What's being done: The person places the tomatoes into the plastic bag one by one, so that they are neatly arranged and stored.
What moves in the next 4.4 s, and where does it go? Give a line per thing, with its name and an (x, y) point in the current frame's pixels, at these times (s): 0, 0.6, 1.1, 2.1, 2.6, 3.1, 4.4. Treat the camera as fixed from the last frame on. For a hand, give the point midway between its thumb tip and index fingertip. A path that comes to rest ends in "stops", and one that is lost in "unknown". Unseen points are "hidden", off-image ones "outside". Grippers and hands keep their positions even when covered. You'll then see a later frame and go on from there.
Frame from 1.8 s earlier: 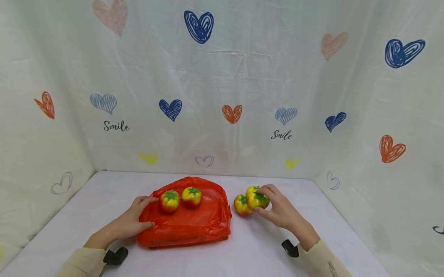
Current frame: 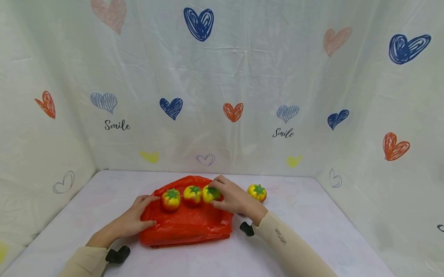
right hand: (207, 198) (206, 198) (205, 200) (205, 199) (204, 197) (205, 196) (228, 197)

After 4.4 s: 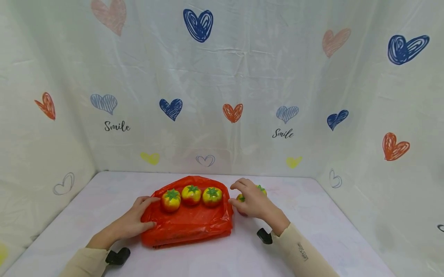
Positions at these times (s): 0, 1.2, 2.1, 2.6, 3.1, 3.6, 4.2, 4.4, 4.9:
right hand: (228, 198) (250, 191) (254, 194) stops

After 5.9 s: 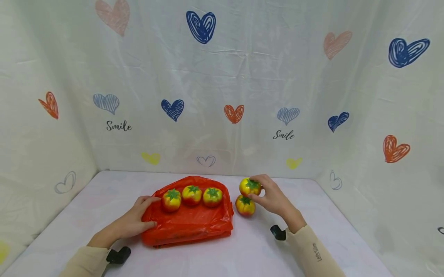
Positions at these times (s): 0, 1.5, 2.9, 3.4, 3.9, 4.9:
yellow-red tomato: (250, 188) (212, 192) (188, 207) (187, 210) stops
right hand: (247, 190) (208, 194) (183, 209) (181, 213) stops

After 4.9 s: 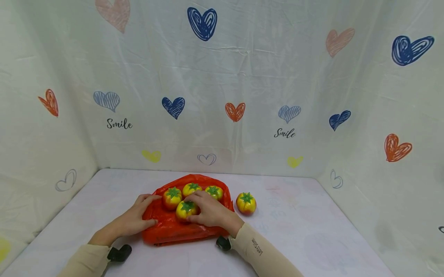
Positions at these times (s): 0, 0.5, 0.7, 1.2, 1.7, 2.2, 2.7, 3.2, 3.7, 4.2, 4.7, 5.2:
right hand: (182, 213) (181, 214) (181, 214) (183, 211) (187, 208) (197, 207) (215, 205) (231, 203) (240, 199) (243, 201) (244, 203) (245, 204)

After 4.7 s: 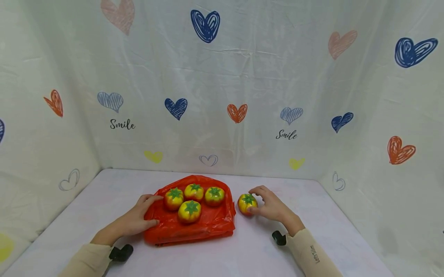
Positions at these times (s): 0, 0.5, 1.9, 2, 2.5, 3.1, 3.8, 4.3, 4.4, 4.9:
yellow-red tomato: (248, 204) (247, 203) (248, 201) (248, 200) (249, 198) (246, 195) (240, 194) (231, 196) (227, 198) (216, 198)
right hand: (246, 204) (246, 205) (247, 203) (247, 202) (247, 200) (245, 197) (238, 196) (229, 199) (225, 200) (215, 201)

